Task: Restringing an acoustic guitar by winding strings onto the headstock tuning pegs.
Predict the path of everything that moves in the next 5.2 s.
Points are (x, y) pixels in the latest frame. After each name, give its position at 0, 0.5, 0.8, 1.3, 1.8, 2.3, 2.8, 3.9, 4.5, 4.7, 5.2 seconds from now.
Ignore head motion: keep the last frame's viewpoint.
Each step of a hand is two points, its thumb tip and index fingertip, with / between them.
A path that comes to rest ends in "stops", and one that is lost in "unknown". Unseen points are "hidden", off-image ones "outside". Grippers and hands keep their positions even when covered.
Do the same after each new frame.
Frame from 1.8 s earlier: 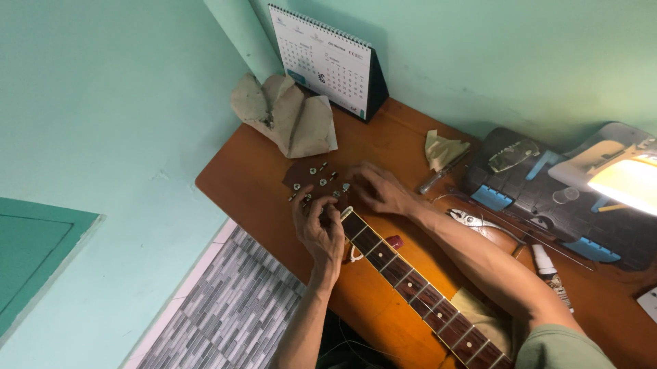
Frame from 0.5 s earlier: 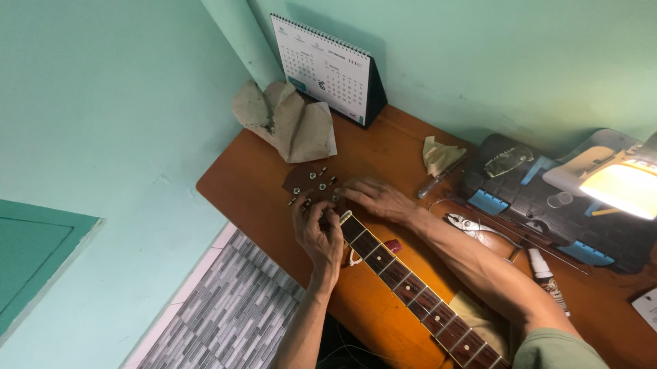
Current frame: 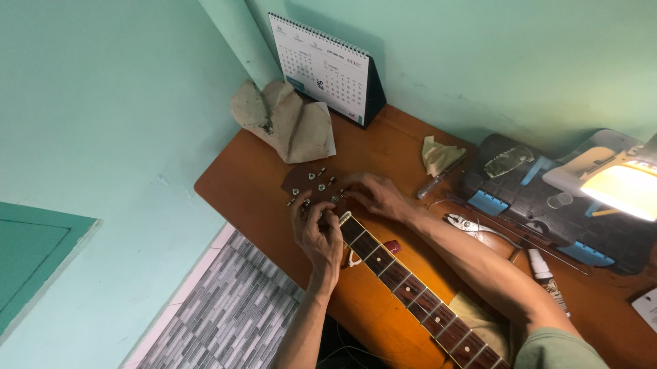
left hand: (327, 211)/(333, 208) (327, 212)/(333, 210) (328, 211)/(335, 209) (328, 211)/(334, 210) (328, 211)/(334, 209) (328, 209)/(333, 206) (328, 210)/(335, 209) (327, 211)/(334, 207) (328, 211)/(340, 207) (329, 212)/(327, 194) (328, 213)/(318, 199)
right hand: (346, 196)/(343, 183) (350, 202)/(338, 188) (344, 199)/(339, 171) (349, 197)/(339, 182) (352, 199)/(337, 185) (363, 208)/(340, 196) (352, 201)/(338, 187) (352, 200)/(338, 190) (347, 203)/(339, 178) (346, 201)/(338, 178) (347, 196)/(342, 182)

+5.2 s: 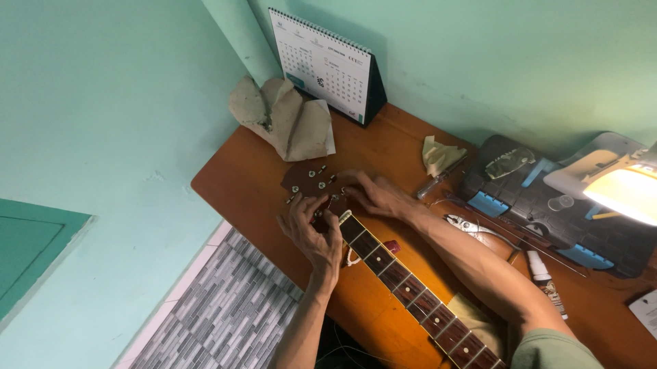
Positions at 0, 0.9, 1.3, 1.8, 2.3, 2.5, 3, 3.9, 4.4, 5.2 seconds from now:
right hand: (346, 196)/(341, 181) (350, 198)/(340, 194) (348, 203)/(355, 196) (349, 197)/(341, 193) (352, 195)/(347, 192) (351, 195)/(339, 192) (346, 207)/(343, 191) (351, 196)/(348, 191) (346, 197)/(342, 186) (344, 200)/(337, 192)

